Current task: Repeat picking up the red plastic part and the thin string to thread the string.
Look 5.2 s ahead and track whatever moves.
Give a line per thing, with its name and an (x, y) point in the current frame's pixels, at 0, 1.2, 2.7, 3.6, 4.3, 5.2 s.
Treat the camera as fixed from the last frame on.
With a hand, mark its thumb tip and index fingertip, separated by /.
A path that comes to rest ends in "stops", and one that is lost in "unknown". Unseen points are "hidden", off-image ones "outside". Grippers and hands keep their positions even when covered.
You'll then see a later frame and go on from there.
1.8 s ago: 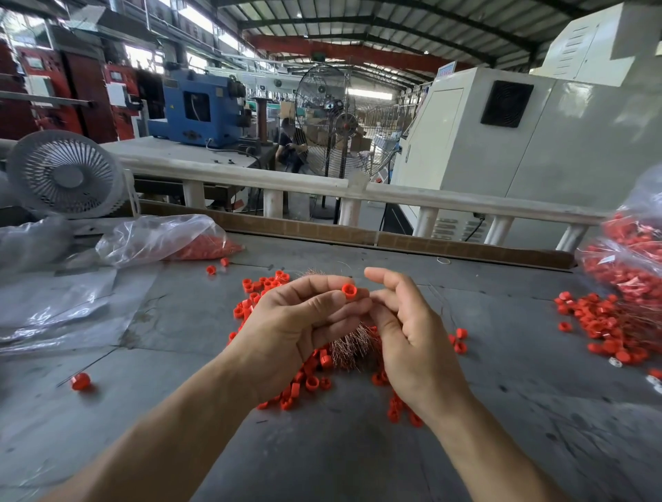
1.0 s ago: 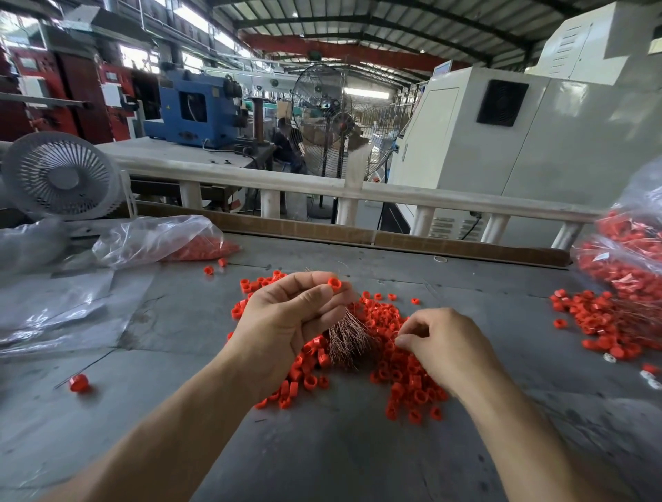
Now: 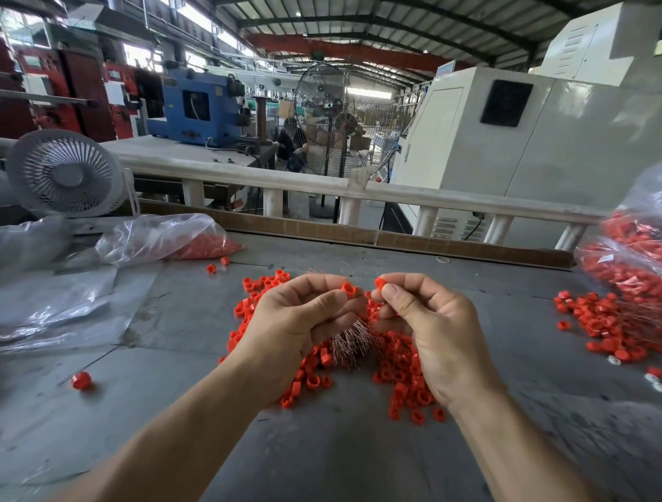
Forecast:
red plastic cap: (349, 289) (355, 301) (348, 295) hidden hidden hidden
small red plastic insert: (380, 283) (359, 301) hidden hidden hidden hidden
thin twisted string: (367, 299) hidden (339, 327) hidden (345, 301) hidden
left hand: (343, 296)/(347, 286) (355, 304)/(357, 298) (343, 300)/(351, 294) (353, 309)/(354, 319) (339, 288)/(332, 287) (316, 297)/(321, 306)
right hand: (384, 291)/(380, 284) (364, 304)/(359, 300) (350, 303)/(353, 276) (331, 318)/(331, 344) (351, 307)/(347, 302) (451, 313)/(456, 319)

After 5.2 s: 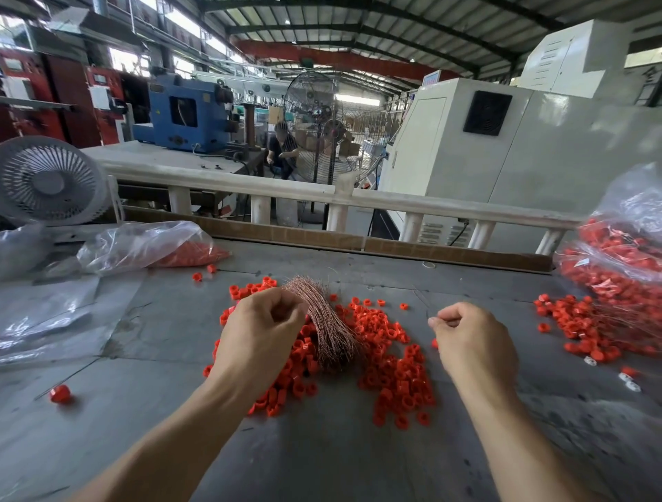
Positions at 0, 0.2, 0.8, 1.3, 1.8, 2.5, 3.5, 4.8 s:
red plastic cap: hidden hidden hidden hidden hidden (310, 293) (331, 301) (332, 303)
thin twisted string: hidden hidden hidden hidden hidden (338, 347) (404, 293) (343, 307)
left hand: (301, 304)/(307, 313) (303, 308)/(305, 319) (319, 335)/(306, 329) (320, 342)/(307, 341) (307, 331)/(304, 328) (309, 296)/(314, 287) (332, 314)/(341, 289) (330, 311)/(336, 296)
right hand: (435, 318)/(440, 323) (433, 327)/(442, 333) (366, 319)/(371, 331) (358, 324)/(364, 339) (354, 322)/(363, 339) (336, 340)/(343, 339) (410, 283)/(402, 257) (348, 310)/(336, 295)

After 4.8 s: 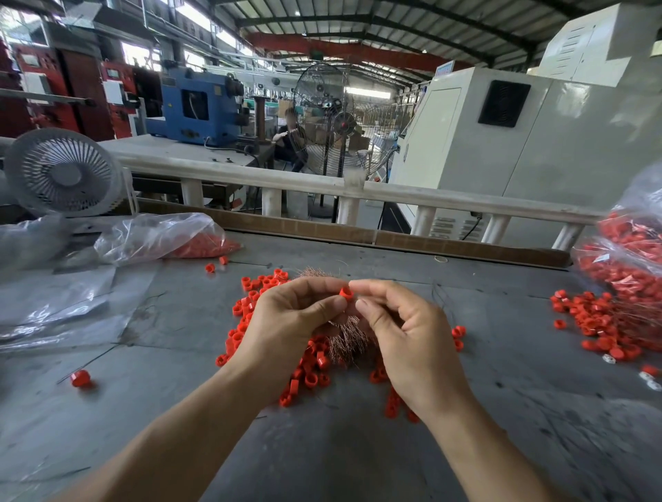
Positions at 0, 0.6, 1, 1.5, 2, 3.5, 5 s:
right hand: (361, 302)/(349, 286) (359, 304)/(352, 299) (358, 306)/(352, 302) (362, 304)/(356, 302) (357, 304)/(359, 301) (358, 305)/(358, 309) (372, 301)/(357, 290)

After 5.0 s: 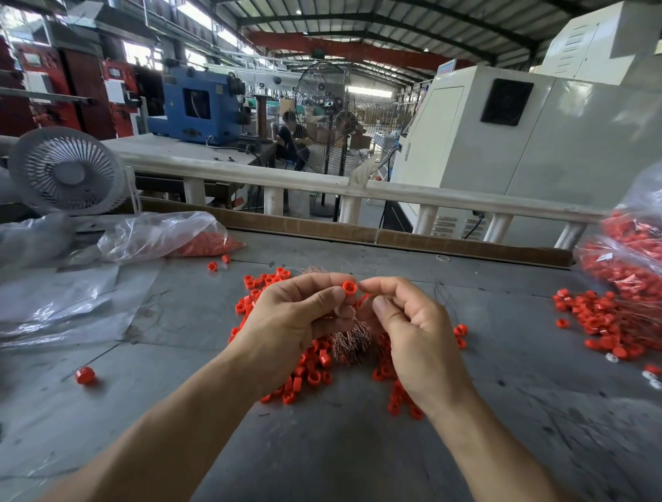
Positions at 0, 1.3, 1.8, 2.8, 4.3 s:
small red plastic insert: hidden hidden hidden (377, 285) (356, 294)
right hand: (374, 299)/(359, 288) (404, 331)/(404, 334) (404, 324)/(401, 330) (380, 292)/(379, 287) (364, 298)/(360, 295)

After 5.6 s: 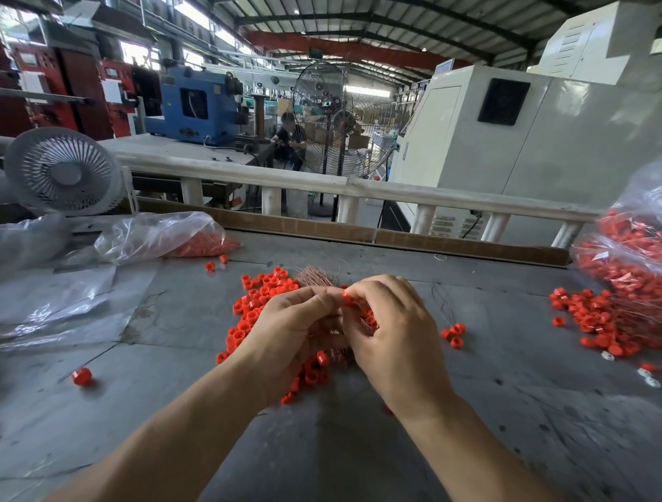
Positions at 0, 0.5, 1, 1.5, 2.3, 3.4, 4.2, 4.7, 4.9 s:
red plastic cap: (346, 298) (344, 302) (347, 298) (351, 291) (357, 298) (375, 286) hidden hidden hidden
thin twisted string: (334, 331) (328, 332) (329, 328) (329, 325) (339, 327) (365, 307) (439, 293) hidden hidden
left hand: (338, 298)/(352, 299) (341, 296)/(349, 304) (341, 297)/(349, 302) (340, 293)/(346, 295) (338, 284)/(359, 298) (347, 309)/(371, 296) (327, 310)/(339, 311) (331, 328)/(326, 312) (328, 328)/(324, 320)
right hand: (347, 304)/(351, 297) (343, 305)/(351, 300) (351, 301)/(356, 303) (349, 295)/(352, 286) (356, 302)/(353, 293) (374, 293)/(377, 280) (446, 301)/(452, 313) (431, 307)/(429, 308) (405, 320)/(401, 322)

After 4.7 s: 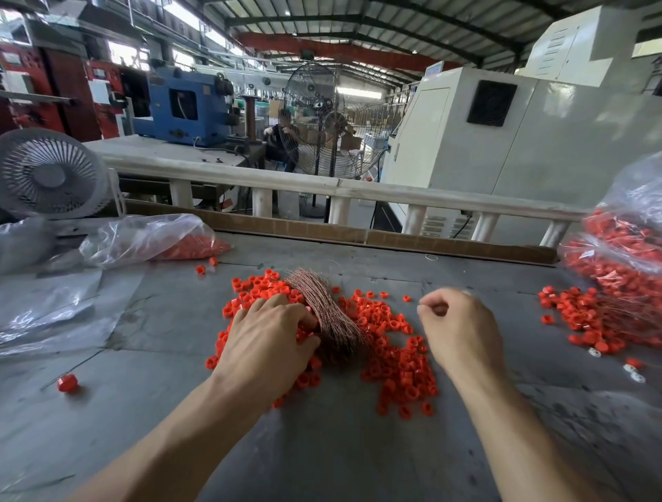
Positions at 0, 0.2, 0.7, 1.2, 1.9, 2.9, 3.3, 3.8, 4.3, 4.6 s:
left hand: (322, 330)/(317, 314) (319, 330)/(315, 322) (308, 319)/(311, 316) (338, 315)/(351, 295) (348, 329)/(370, 274) (346, 330)/(363, 274) (316, 321)/(311, 306) (321, 335)/(307, 322) (318, 324)/(304, 325) (313, 309)/(302, 317)
right hand: (422, 307)/(420, 308) (396, 321)/(392, 323) (386, 320)/(383, 317) (362, 295)/(363, 282) (372, 292)/(368, 273) (373, 295)/(374, 285) (391, 309)/(388, 305) (366, 313)/(368, 317) (358, 322)/(363, 325) (363, 310)/(369, 323)

